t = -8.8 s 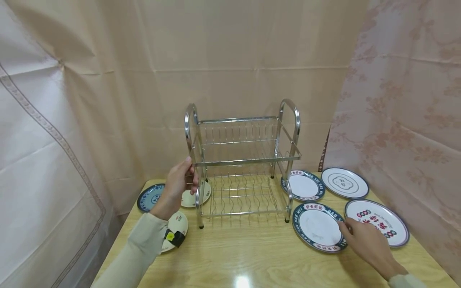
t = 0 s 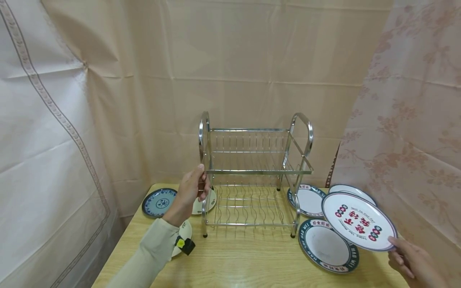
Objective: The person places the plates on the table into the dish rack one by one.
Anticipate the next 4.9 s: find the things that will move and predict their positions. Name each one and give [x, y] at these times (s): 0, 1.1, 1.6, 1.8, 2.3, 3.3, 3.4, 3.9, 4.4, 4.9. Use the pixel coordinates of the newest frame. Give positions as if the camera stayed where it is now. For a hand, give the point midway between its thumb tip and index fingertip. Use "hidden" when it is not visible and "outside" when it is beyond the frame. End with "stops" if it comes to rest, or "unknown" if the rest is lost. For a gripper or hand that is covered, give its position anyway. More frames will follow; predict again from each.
white plate with red Chinese characters: [359, 222] [348, 219] [346, 219] [345, 218] [343, 217] [345, 205] [345, 203] [345, 193] [341, 186] [338, 178]
right hand: [389, 244] [387, 246] [386, 244] [385, 243] [383, 240] [381, 225] [382, 223] [380, 214] [374, 201] [370, 196]

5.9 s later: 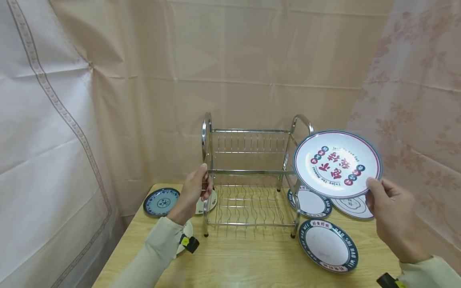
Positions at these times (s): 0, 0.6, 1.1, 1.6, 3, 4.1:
white plate with red Chinese characters: [338, 164] [334, 156] [331, 150] [329, 144] [315, 136] [299, 140]
right hand: [366, 182] [362, 175] [358, 169] [355, 163] [334, 150] [312, 149]

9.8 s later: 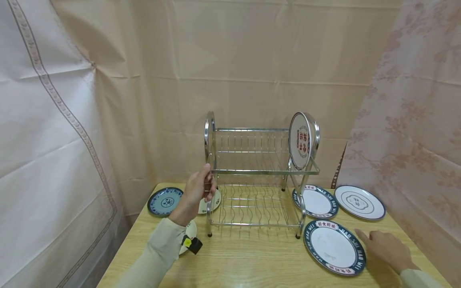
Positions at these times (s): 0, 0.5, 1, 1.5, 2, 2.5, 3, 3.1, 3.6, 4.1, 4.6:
white plate with teal lettered rim: [334, 247] [334, 247] [334, 247] [334, 248] [333, 248] [335, 247] [338, 244] [339, 242] [344, 239] [345, 235] [347, 232]

